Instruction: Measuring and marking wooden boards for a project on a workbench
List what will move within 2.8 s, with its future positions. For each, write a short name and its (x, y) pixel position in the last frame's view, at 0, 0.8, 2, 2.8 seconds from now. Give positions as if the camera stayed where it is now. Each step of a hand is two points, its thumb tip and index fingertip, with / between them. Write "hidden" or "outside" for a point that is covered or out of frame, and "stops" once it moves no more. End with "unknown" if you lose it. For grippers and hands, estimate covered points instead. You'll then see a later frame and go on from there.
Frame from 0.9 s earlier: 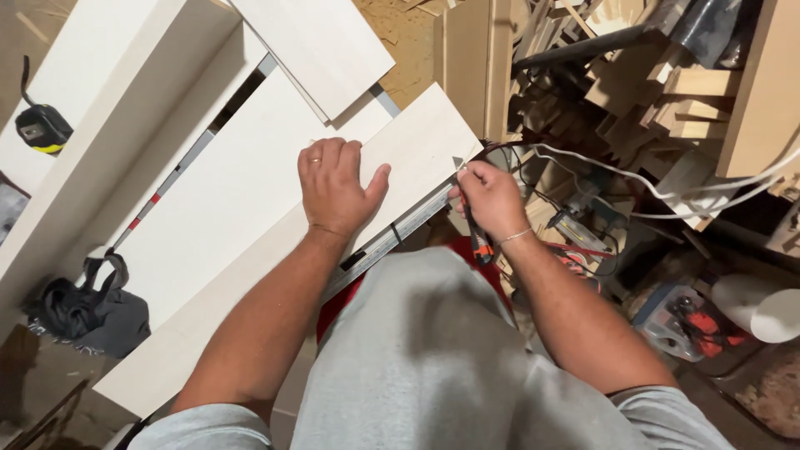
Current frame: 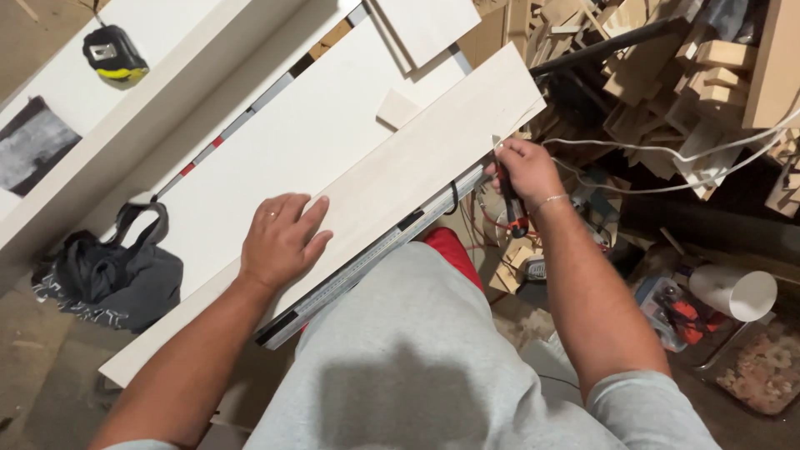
red and black utility knife: (510, 190) (474, 213) (398, 274) (341, 319)
right hand: (497, 152)/(492, 155) (462, 178)/(460, 180) (388, 235)/(386, 248) (330, 277)/(326, 291)

